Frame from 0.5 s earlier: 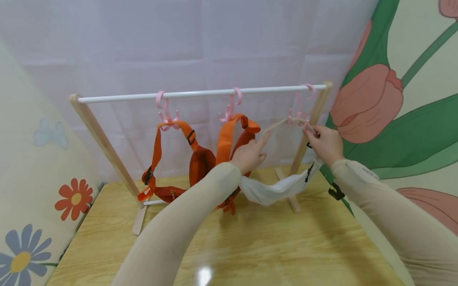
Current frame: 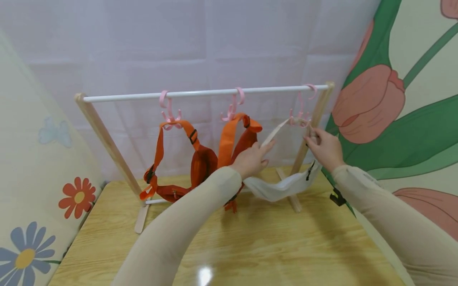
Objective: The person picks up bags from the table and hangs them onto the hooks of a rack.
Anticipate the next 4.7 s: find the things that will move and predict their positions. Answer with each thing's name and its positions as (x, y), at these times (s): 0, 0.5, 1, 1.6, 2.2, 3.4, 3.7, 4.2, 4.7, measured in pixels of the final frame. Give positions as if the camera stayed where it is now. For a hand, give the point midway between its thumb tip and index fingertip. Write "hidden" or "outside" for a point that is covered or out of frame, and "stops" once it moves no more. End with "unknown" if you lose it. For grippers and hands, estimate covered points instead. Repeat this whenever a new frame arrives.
left hand: (276, 150) (274, 154) (267, 160) (263, 165) (255, 172) (244, 185) (242, 188) (242, 191) (239, 194)
right hand: (311, 136) (318, 134) (321, 139) (313, 148) (312, 149) (326, 148) (325, 152) (331, 159) (330, 159)

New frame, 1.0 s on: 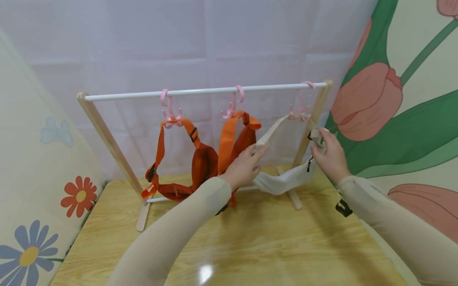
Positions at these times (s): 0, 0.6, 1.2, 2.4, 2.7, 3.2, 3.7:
left hand: (267, 157) (262, 162) (255, 169) (244, 182) (242, 185) (242, 188) (239, 191)
right hand: (320, 137) (312, 146) (311, 146) (325, 145) (324, 150) (330, 156) (328, 156)

